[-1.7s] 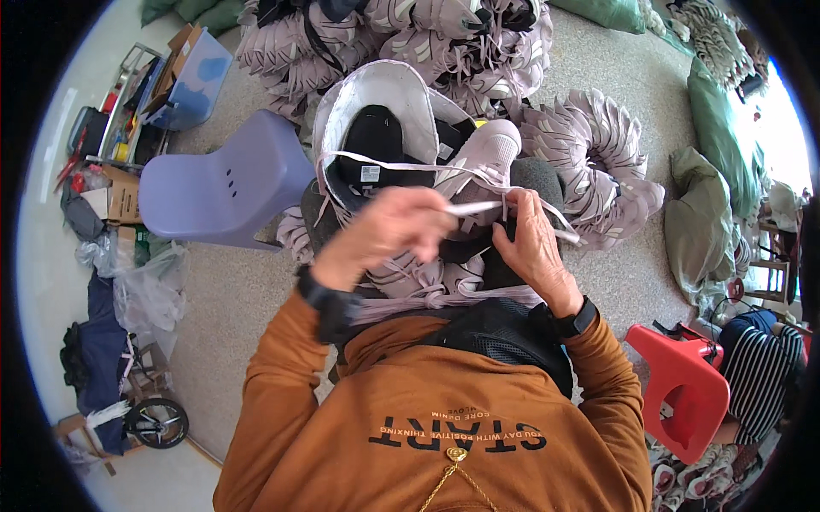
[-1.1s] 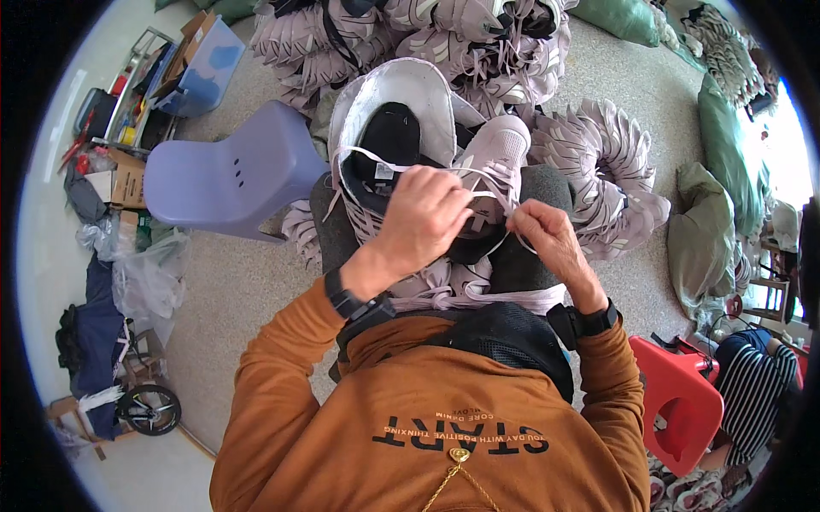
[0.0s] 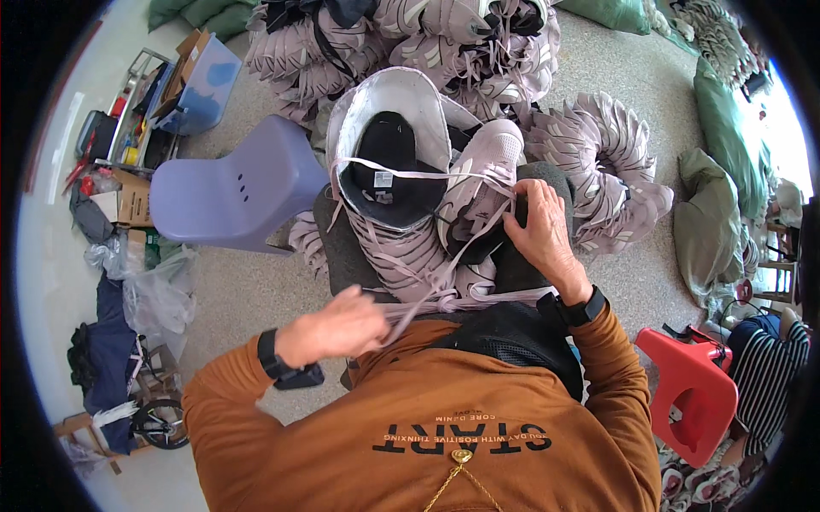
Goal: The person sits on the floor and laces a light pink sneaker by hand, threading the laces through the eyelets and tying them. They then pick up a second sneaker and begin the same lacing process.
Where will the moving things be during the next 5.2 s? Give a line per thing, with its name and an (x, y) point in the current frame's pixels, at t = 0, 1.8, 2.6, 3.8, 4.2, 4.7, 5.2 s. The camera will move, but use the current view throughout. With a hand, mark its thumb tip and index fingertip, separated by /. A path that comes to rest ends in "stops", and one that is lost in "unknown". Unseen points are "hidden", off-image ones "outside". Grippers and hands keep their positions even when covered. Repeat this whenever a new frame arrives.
light pink sneaker: (482, 182) (490, 180) (486, 170) (490, 177) (496, 178) stops
pink shoelace: (484, 211) (499, 184) (498, 181) (503, 186) (521, 205) (500, 198) (499, 201)
left hand: (378, 339)/(377, 328) (471, 173)/(472, 167) (465, 170)/(463, 170) (468, 188)/(465, 180) (470, 191)/(466, 184) (481, 182)/(482, 171) (480, 181)/(483, 168)
right hand: (512, 213)/(521, 190) (557, 200)/(549, 190) (471, 206)/(464, 184) (516, 212)/(517, 226) (633, 304)/(635, 306) (524, 215)/(520, 201) (522, 220)/(518, 207)

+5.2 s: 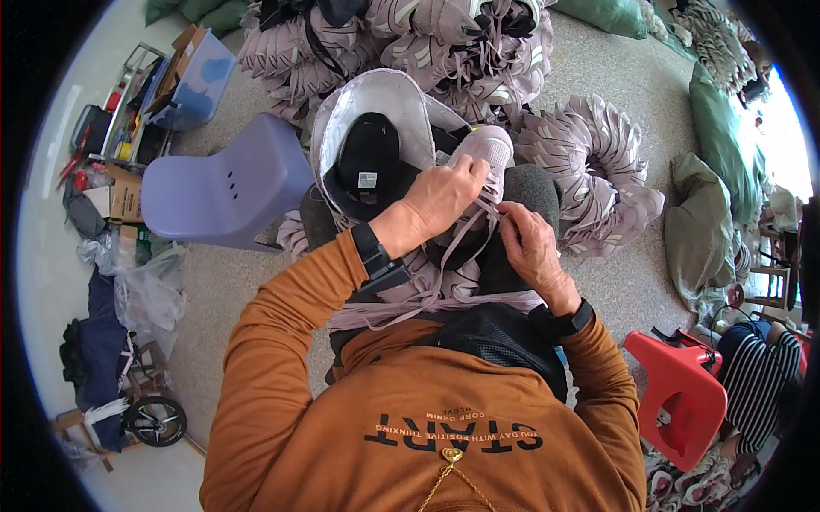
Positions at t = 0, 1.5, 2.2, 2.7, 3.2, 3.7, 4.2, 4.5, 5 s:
light pink sneaker: (483, 177) (478, 176) (474, 183) (467, 186) (469, 189) (478, 190) (493, 206) stops
pink shoelace: (486, 204) (505, 186) (482, 212) (487, 193) (484, 202) (493, 201) (504, 225) (506, 227) (499, 235)
left hand: (467, 183)/(471, 170) (477, 219)/(476, 207) (468, 245)/(457, 264) (459, 234)/(462, 233) (474, 221)/(473, 221) (479, 222)/(491, 224) (478, 228)/(491, 221) (484, 220)/(492, 209) (483, 214)/(492, 209)
right hand: (508, 223)/(504, 210) (560, 182)/(549, 181) (504, 204)/(494, 193) (507, 193)/(510, 191) (502, 209)/(504, 208) (510, 218)/(507, 216) (521, 244)/(517, 248) (519, 258)/(517, 259) (513, 287)/(512, 285)

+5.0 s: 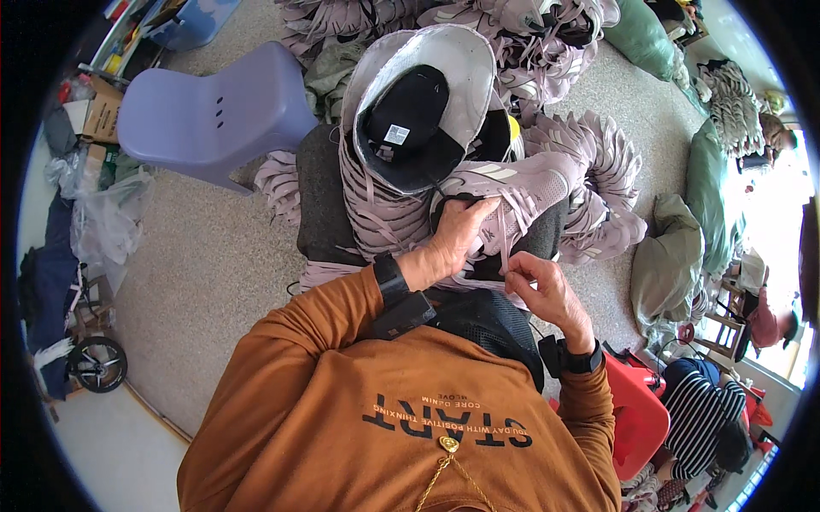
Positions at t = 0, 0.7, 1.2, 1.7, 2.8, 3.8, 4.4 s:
pink shoelace: (507, 224) (513, 233) (545, 159) (498, 184) (509, 182) stops
right hand: (512, 277)/(510, 275) (526, 286)/(520, 286) (722, 53)/(637, 5) (515, 208)/(517, 219) (528, 202)/(524, 201) (518, 204)/(524, 204) (505, 221)/(518, 221)

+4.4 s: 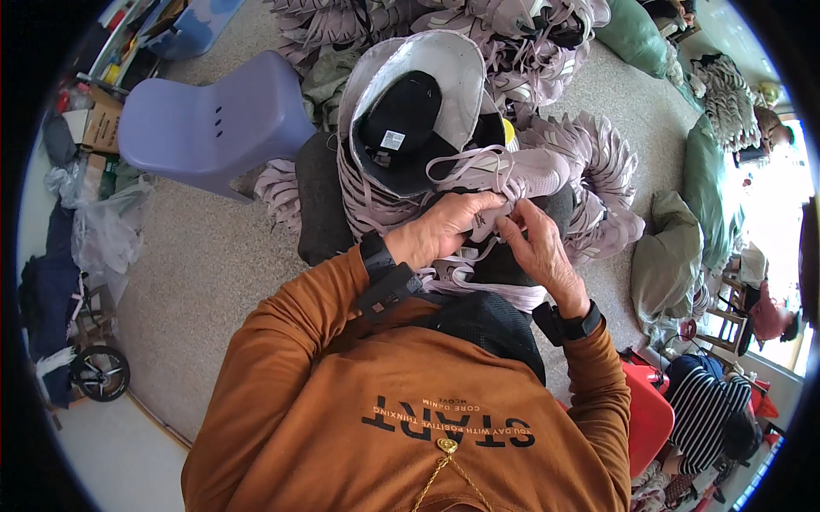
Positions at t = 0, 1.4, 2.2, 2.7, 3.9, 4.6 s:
light pink sneaker: (505, 183) (505, 187) (507, 190) (524, 186) (503, 202) (499, 169)
pink shoelace: (505, 183) (510, 192) (514, 207) (514, 219) (499, 232) (516, 191)
left hand: (501, 198)/(509, 196) (484, 207)/(492, 197) (481, 232)/(483, 219) (489, 210)/(501, 206) (450, 248)/(451, 223) (487, 202)/(495, 204)
right hand: (501, 222)/(514, 222) (507, 208)/(514, 199) (532, 215)/(534, 208) (511, 241)/(519, 233) (508, 282)/(500, 286) (537, 225)/(528, 223)

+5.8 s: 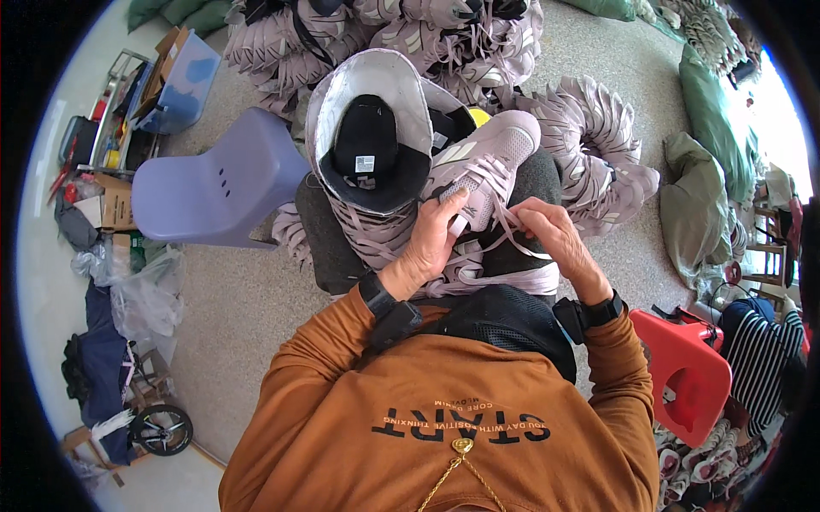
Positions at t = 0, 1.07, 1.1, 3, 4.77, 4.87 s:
light pink sneaker: (482, 173) (485, 172) (485, 171) (490, 178) stops
pink shoelace: (500, 205) (523, 202) (523, 202) (504, 192) (440, 170) (453, 180)
left hand: (461, 191)/(477, 189) (463, 194)/(477, 195) (464, 194)/(479, 194) (481, 195)/(487, 187) (494, 212)/(502, 206) (491, 210)/(499, 205)
right hand: (515, 219)/(507, 221) (748, 265)/(741, 259) (741, 257)/(734, 247) (509, 217)/(507, 213) unknown

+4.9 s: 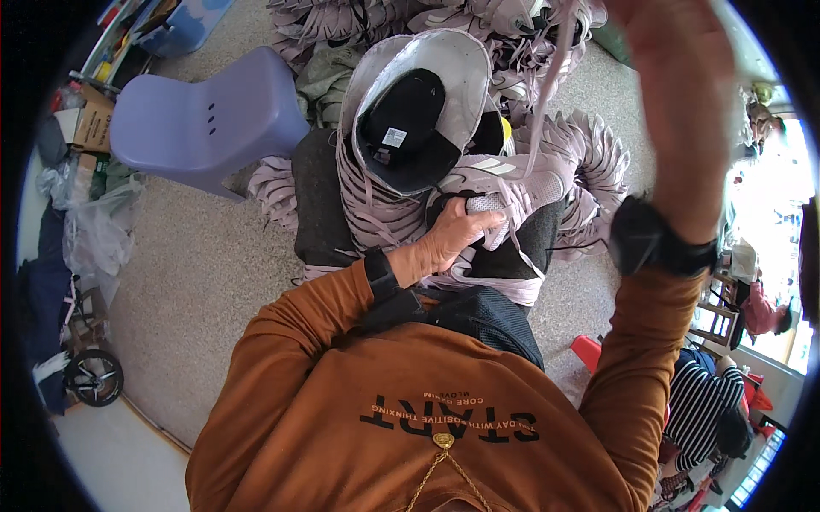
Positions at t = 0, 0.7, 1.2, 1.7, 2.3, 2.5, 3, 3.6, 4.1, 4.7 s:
pink shoelace: (523, 188) (504, 223) (500, 212) (494, 206) (504, 201) (507, 193) (503, 205) (507, 214) (500, 212) (508, 194)
left hand: (500, 217)/(504, 213) (489, 204)/(502, 192) (484, 184)/(478, 182) (480, 163)/(470, 154) (479, 187)/(466, 179) (499, 153)/(480, 172) (476, 97)/(468, 128) (500, 187)/(509, 174) (501, 199)/(509, 191) (498, 191)/(503, 184)

